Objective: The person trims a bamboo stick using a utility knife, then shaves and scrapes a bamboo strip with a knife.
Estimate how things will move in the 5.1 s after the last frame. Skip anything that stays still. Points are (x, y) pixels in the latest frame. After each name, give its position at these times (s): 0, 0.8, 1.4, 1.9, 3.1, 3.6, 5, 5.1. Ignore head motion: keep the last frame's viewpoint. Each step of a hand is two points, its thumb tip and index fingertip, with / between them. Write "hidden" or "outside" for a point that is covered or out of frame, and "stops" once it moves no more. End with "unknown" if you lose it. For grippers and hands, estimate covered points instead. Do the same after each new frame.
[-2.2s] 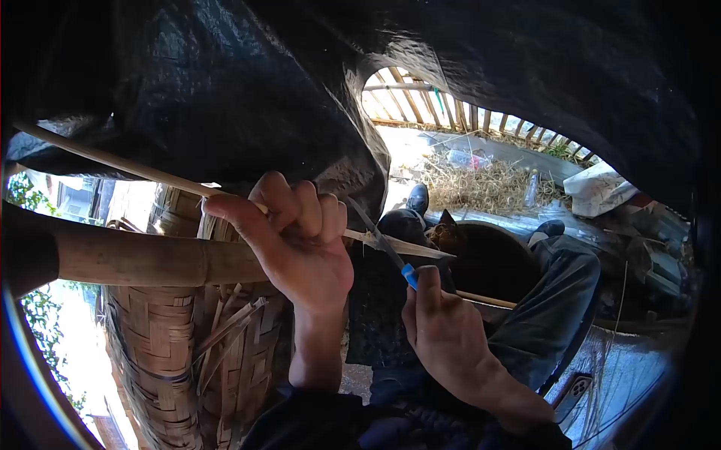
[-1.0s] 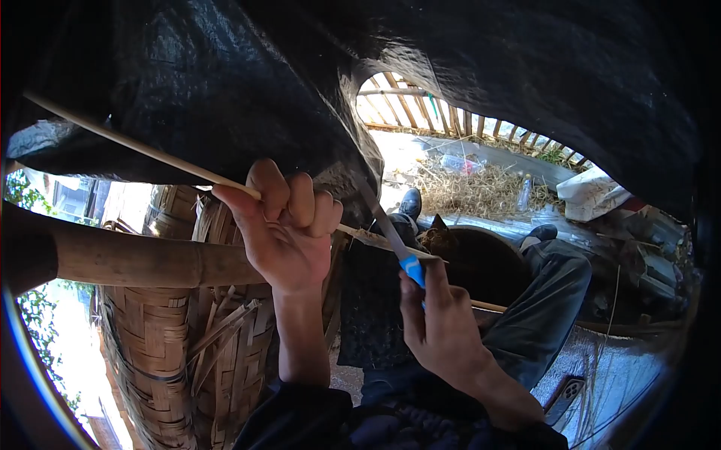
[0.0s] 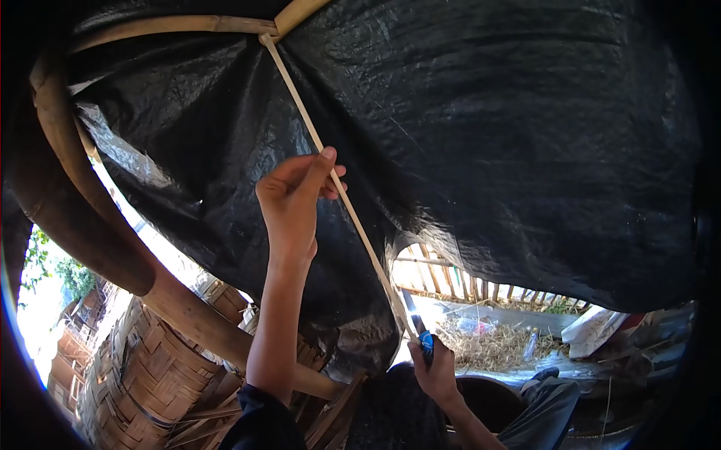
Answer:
long bamboo strip: (336, 182) (335, 158) (345, 167) (340, 171) (416, 334) (418, 331) (411, 354) (413, 350)
left hand: (329, 152)/(333, 157) (255, 29)/(270, 30) (295, 104)/(306, 100) (293, 127)/(302, 130) (360, 272)/(377, 268) (388, 281)/(401, 314) (429, 338)/(418, 364) (430, 334)/(420, 360)

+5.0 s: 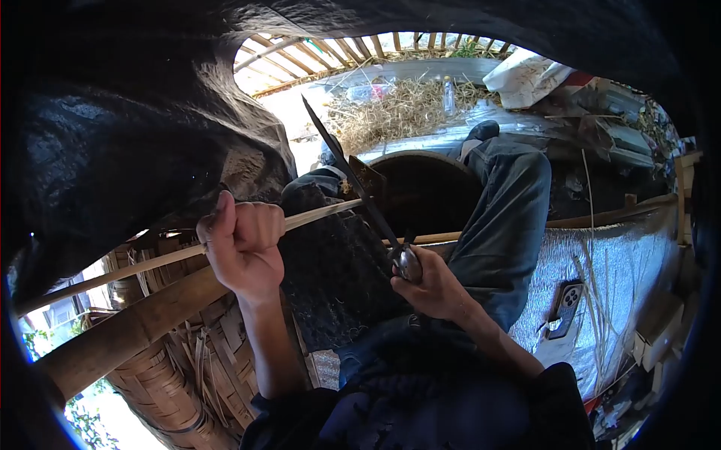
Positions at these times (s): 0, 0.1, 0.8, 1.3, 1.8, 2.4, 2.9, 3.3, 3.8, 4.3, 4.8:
long bamboo strip: (203, 249) (198, 243) (218, 225) (237, 223) (237, 222) (237, 211) (225, 211) (223, 218) (216, 216) (216, 218) (223, 188)
long dark knife with metal pommel: (366, 200) (369, 193) (332, 198) (342, 206) (364, 203) (338, 183) (329, 181) (329, 187) (333, 203) (351, 207) (354, 160)
left hand: (212, 199)/(235, 248) (208, 192)/(230, 243) (206, 184)/(233, 230) (204, 190)/(230, 236) (195, 195)/(216, 237) (189, 180)/(209, 224) (194, 175)/(212, 221) (191, 183)/(209, 227) (187, 183)/(206, 224) (190, 185)/(208, 228) (190, 152)/(206, 194)
right hand: (397, 279)/(398, 267) (400, 276)/(401, 265) (382, 281)/(387, 272) (381, 276)/(386, 267) (397, 261)/(400, 253) (375, 260)/(382, 256) (368, 265)/(374, 260) (369, 269)/(373, 263) (372, 265)/(374, 259) (377, 257)/(379, 251) (386, 229)/(394, 222)

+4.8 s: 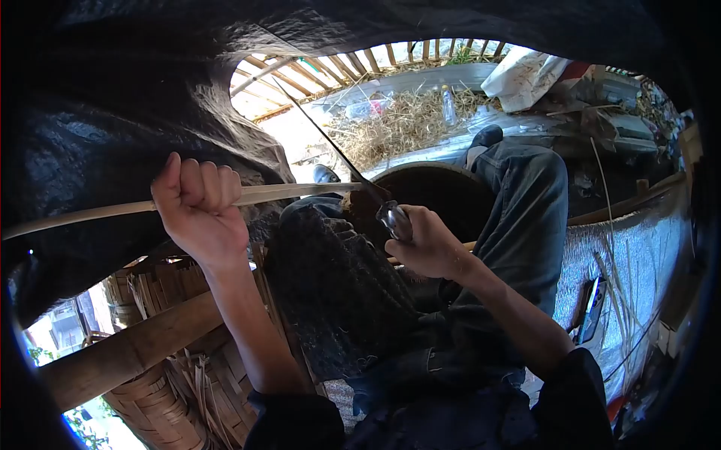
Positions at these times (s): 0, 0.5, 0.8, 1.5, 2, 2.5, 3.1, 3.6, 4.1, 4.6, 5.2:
long bamboo strip: (203, 199) (229, 190) (235, 187) (229, 185) (232, 182) (229, 186) (236, 164) (235, 168) (243, 156) (241, 172) (249, 173)
long dark knife with metal pommel: (351, 169) (344, 181) (322, 152) (363, 194) (373, 189) (384, 194) (362, 147) (359, 149) (359, 153) (358, 159) (379, 186)
left hand: (166, 158)/(184, 206) (162, 153)/(181, 201) (167, 148)/(181, 198) (159, 147)/(173, 194) (159, 144)/(171, 192) (150, 154)/(163, 196) (160, 127)/(166, 173) (154, 133)/(163, 177) (176, 123)/(190, 160) (216, 142)/(218, 182) (202, 143)/(209, 180)
right hand: (393, 242)/(401, 234) (378, 249)/(382, 249) (365, 216)/(367, 211) (399, 237)/(404, 235) (399, 233)/(402, 233) (416, 226)/(422, 223) (403, 190)/(411, 187) (396, 192)/(405, 190) (399, 195)/(405, 192) (399, 198)/(405, 195) (413, 205)/(413, 201)

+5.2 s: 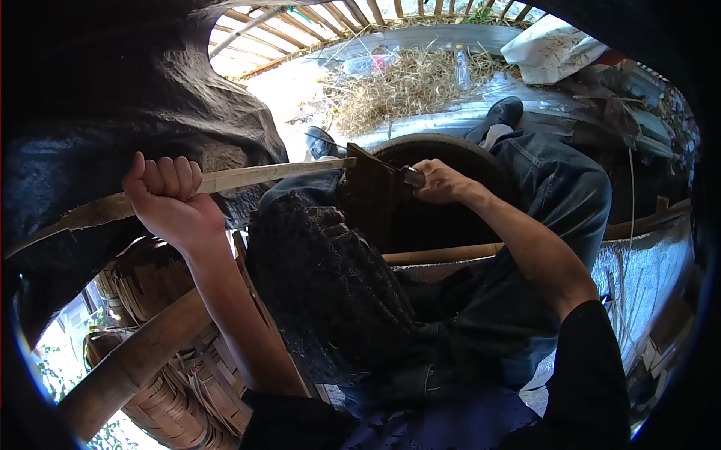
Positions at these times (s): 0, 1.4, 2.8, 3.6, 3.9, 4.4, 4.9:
long bamboo strip: (205, 182) (179, 192) (175, 188) (181, 191) (184, 190) (182, 196) (169, 199)
long dark knife with metal pommel: (381, 164) (300, 147) (296, 166) (372, 171) (338, 165) (349, 136) (287, 160)
left hand: (138, 154)/(155, 202) (152, 153)/(170, 205) (144, 150)/(160, 198) (140, 156)/(155, 201) (140, 159)/(155, 202) (135, 167)/(153, 207) (133, 169)/(154, 206)
right hand: (420, 190)/(420, 185) (362, 232)/(366, 225) (363, 229)/(360, 217) (413, 206)/(414, 203) (395, 213)/(397, 207) (401, 191)/(407, 184) (342, 242)/(346, 232)

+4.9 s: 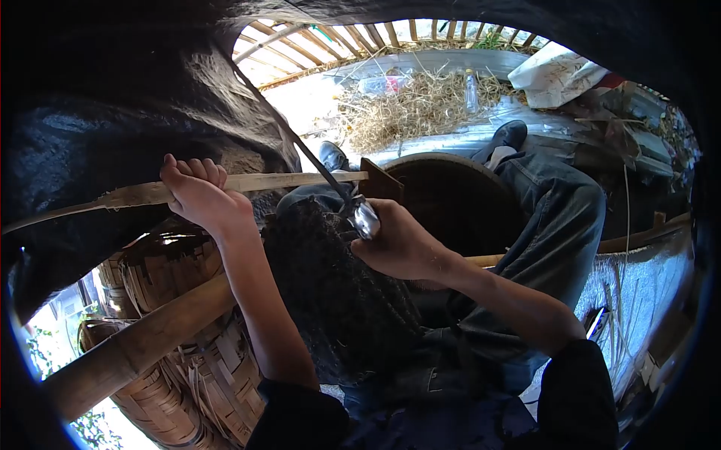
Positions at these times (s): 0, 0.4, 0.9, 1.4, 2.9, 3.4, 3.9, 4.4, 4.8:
long bamboo strip: (203, 187) (200, 193) (201, 197) (203, 192) (165, 197) (180, 200) (190, 190) (209, 199) (197, 206)
long dark knife with metal pommel: (315, 163) (311, 163) (311, 171) (325, 184) (369, 177) (370, 178) (381, 178) (372, 170) (375, 171)
left hand: (170, 154)/(187, 191) (169, 165)/(184, 199) (170, 167)/(187, 202) (171, 160)/(186, 196) (169, 162)/(185, 194) (168, 170)/(184, 202) (165, 161)/(179, 195) (163, 183)/(177, 206) (162, 189)/(177, 213)
right hand: (360, 240)/(364, 232) (355, 236)/(357, 225) (359, 241)/(358, 230) (369, 248)/(373, 240) (398, 227)/(401, 217) (410, 218)/(410, 213) (418, 211)/(417, 207) stops

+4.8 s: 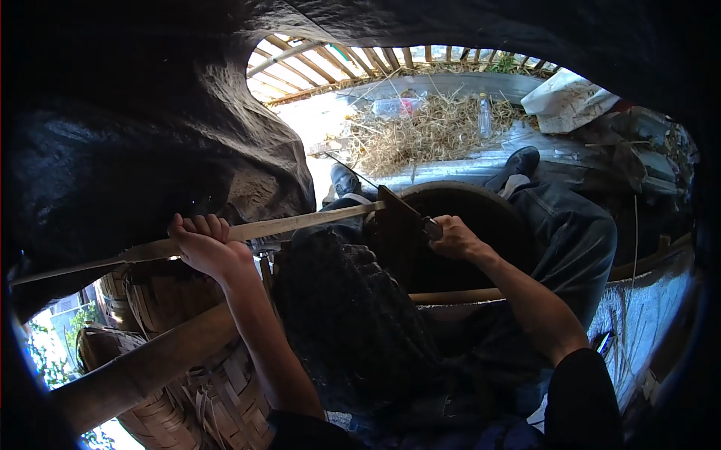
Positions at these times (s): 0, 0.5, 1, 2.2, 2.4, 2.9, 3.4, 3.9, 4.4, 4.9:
long bamboo strip: (214, 236) (218, 234) (230, 228) (192, 230) (192, 223) (194, 234) (185, 232) (187, 236) (191, 237) (197, 238)
long dark knife with metal pommel: (394, 200) (386, 202) (385, 190) (365, 205) (357, 221) (374, 215) (374, 213) (381, 206) (368, 212) (354, 215)
left hand: (175, 215)/(193, 243) (178, 209)/(196, 243) (175, 205)/(193, 241) (217, 200)/(223, 240) (219, 192)/(224, 235) (225, 197)/(230, 240) (224, 194)/(228, 235) (212, 202)/(222, 242) (202, 201)/(214, 241) (199, 206)/(213, 246)
right hand: (433, 238)/(434, 237) (428, 246)/(428, 239) (429, 242)/(429, 237) (415, 284)/(416, 275) (410, 293)/(411, 284) (417, 281)/(420, 277) (418, 281)/(419, 272) (420, 272)/(423, 269) (403, 273)/(407, 269) (400, 278)/(402, 272)

